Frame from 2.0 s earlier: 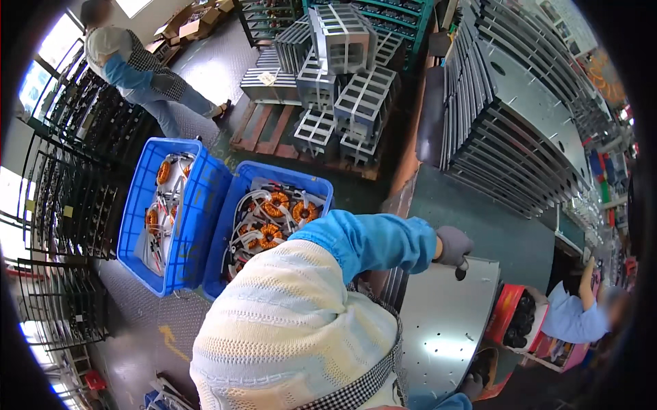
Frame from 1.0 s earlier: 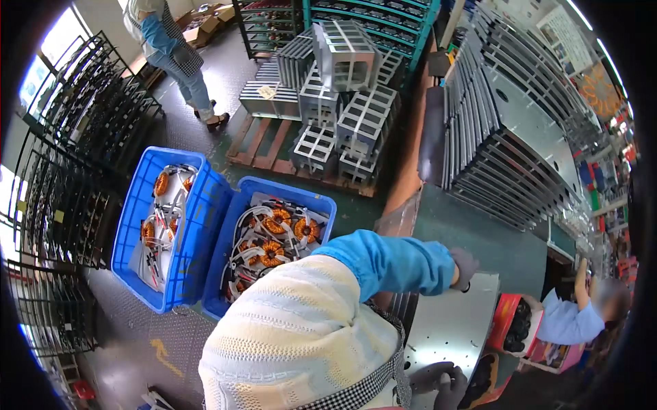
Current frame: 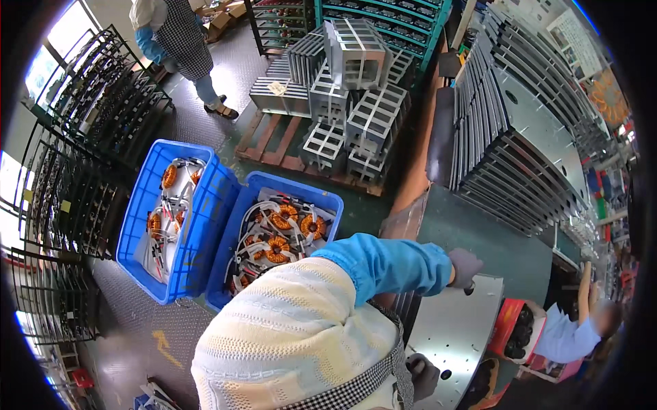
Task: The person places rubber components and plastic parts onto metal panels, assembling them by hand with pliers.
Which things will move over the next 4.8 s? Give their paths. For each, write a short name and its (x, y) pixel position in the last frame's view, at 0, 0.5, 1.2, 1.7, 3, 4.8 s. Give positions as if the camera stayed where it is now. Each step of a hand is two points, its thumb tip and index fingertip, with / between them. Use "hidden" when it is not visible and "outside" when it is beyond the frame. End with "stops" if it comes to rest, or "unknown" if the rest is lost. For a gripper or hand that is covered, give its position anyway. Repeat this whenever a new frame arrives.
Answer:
perforated metal panel: (454, 340) (448, 348) (444, 351) (443, 350) (436, 367) (460, 350)
small black rubber grommet: hidden hidden hidden (404, 362) (409, 345) (426, 364)
left hand: (469, 286)/(471, 272) (470, 285)/(470, 271) (471, 288)/(472, 269) (469, 282)/(470, 256) (479, 300)/(479, 297) (479, 274)/(482, 277)
right hand: (421, 363)/(424, 363) (411, 367)/(414, 370) (408, 366)/(410, 370) (404, 368)/(411, 364) (407, 351)/(413, 349) (423, 367)/(425, 370)

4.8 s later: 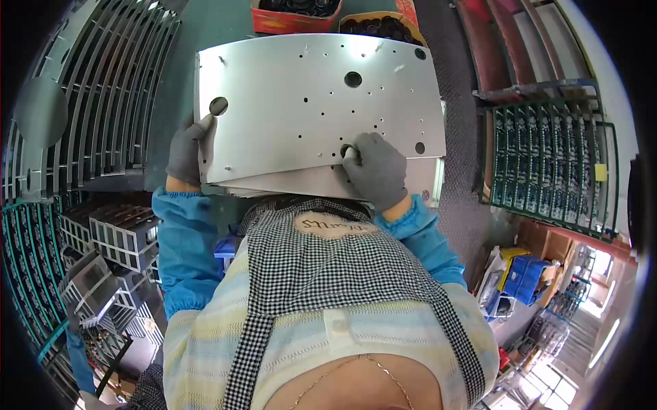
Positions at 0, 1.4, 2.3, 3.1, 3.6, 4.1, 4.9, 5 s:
perforated metal panel: (320, 105) (306, 99) (313, 101) (324, 103) (325, 110) (343, 112) (337, 103) (337, 101)
small black rubber grommet: (347, 151) (347, 148) (356, 147) (354, 151) (354, 154) (345, 165) (342, 163) (340, 162)
small black rubber grommet: (353, 79) (349, 77) hidden hidden hidden (420, 163) (416, 161) (414, 159)
left hand: (208, 120)/(215, 103) (210, 115)/(219, 100) (221, 112)/(224, 100) (222, 114)/(220, 90) (221, 114)/(219, 96) (208, 122)/(214, 105) (205, 127)/(212, 99) (206, 126)/(209, 100)
right hand: (352, 154)/(356, 150) (349, 84)/(346, 69) (409, 88)/(410, 88) (433, 134)/(438, 129) (440, 139)/(438, 135) (426, 154)/(431, 154) (423, 158)/(418, 150) (422, 154)/(419, 147)

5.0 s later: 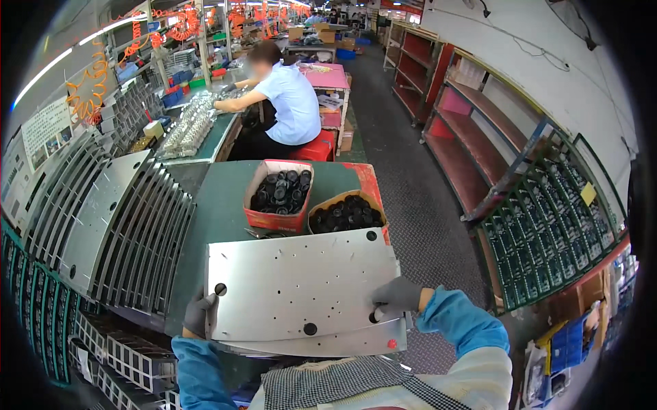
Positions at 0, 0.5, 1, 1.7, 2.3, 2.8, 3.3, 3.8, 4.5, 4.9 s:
perforated metal panel: (303, 285) (299, 289) (279, 292) (282, 287) (289, 288) (287, 286) (307, 292) (305, 290) (295, 293) (278, 288)
small black rubber grommet: (310, 329) (306, 331) (312, 325) (323, 317) (293, 326) (296, 324) (319, 330) (324, 331) (323, 333) (319, 323)
small black rubber grommet: (374, 317) (372, 319) (373, 314) (363, 315) (358, 315) (369, 316) (381, 316) (381, 316) (376, 317) (364, 310)
left hand: (214, 300)/(216, 281) (216, 300)/(216, 291) (224, 284)/(223, 291) (233, 280)/(227, 277) (220, 290)/(219, 292) (217, 285)/(218, 287) (221, 295)/(222, 292) (229, 295)/(229, 293) (226, 297)/(228, 297) (225, 288)/(225, 291)
right hand: (381, 310)/(379, 305) (371, 285)/(361, 281) (318, 232)/(315, 221) (340, 208)/(337, 202) (303, 263)/(301, 239) (303, 260)/(307, 239) (326, 132)/(349, 109) (351, 86)/(365, 63) (282, 205)/(282, 197) (286, 213)/(280, 201)

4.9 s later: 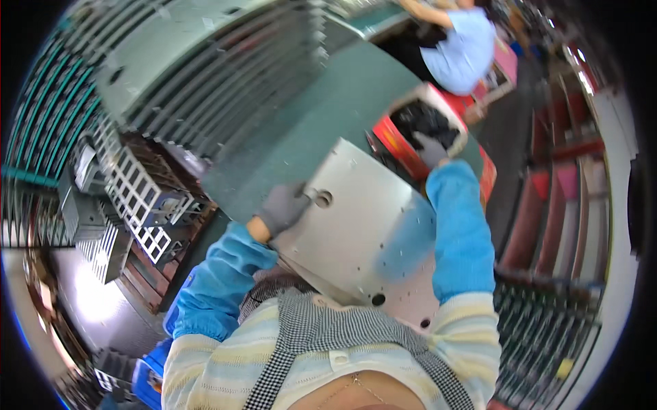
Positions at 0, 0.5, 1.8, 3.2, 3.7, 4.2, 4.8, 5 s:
perforated metal panel: (364, 234) (368, 235) (379, 228) (374, 243) (383, 240) (423, 222) (196, 49) (213, 37)
small black rubber grommet: (378, 299) (375, 304) (366, 291) (362, 296) (389, 313) (399, 333) hidden hidden
small black rubber grommet: (425, 323) (419, 333) hidden (414, 326) (433, 337) hidden hidden hidden
large black rubber grommet: hidden hidden (308, 195) (315, 203) (334, 202) (336, 226) hidden hidden
left hand: (308, 193)/(301, 190) (325, 199)/(313, 193) (307, 190)/(297, 186) (302, 194)/(301, 186) (312, 238)/(328, 202) (308, 259)/(328, 214) (32, 252)/(35, 189) (36, 214)/(53, 168)
right hand: (405, 148)/(407, 132) (405, 138)/(402, 132) (307, 205)/(316, 188) (485, 244)/(492, 234) (459, 297)/(476, 284) (515, 277)/(524, 256) (449, 43)/(489, 27) (344, 2)/outside

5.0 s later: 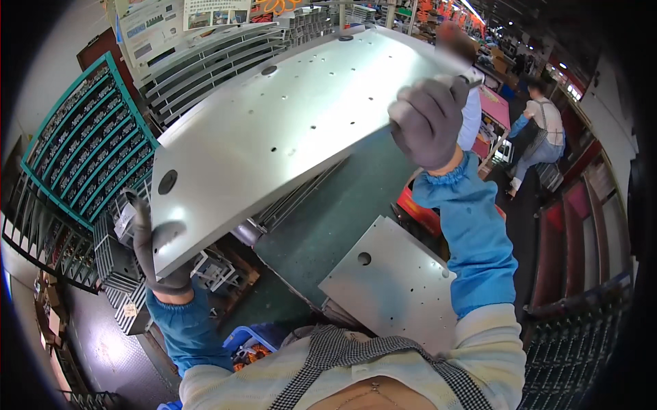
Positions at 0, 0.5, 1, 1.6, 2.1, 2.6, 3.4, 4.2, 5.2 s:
perforated metal panel: (298, 123) (257, 91) (247, 96) stops
perforated metal panel: (395, 287) (395, 287) (395, 287) (419, 301) (421, 297) (425, 303) (456, 270) (422, 300) (430, 289)
large black rubber grommet: (167, 182) (185, 117) (190, 128) stops
left hand: (139, 207)/(166, 179) (187, 118)/(193, 114) (150, 138)/(147, 139) (354, 254)/(341, 249) (346, 256)/(340, 255) (354, 267)/(357, 260) (380, 238)/(388, 226) (368, 279)/(373, 273) (369, 276)/(374, 270)
right hand: (388, 111)/(390, 102) (413, 183)/(413, 166) (441, 271)/(442, 266) (466, 265)/(469, 258) (455, 254)/(457, 249) (453, 259)/(453, 253) (526, 295)/(533, 284) (450, 335)/(452, 328) (428, 203)/(429, 201)

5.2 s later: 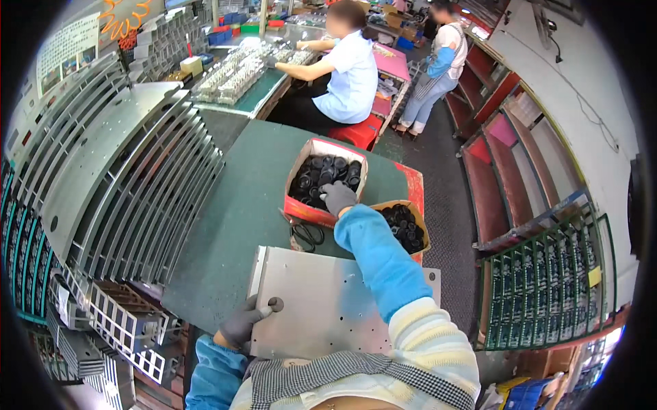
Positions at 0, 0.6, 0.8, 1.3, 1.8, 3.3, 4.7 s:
perforated metal panel: (344, 307) (347, 317) (343, 307) (335, 321) (334, 318) (344, 312) (348, 313)
right hand: (326, 195)/(327, 191) (282, 293)/(283, 287) (280, 298)/(284, 293) (284, 305)/(290, 299) (283, 308)/(286, 293) (368, 227)/(378, 213) (426, 271)/(427, 265)

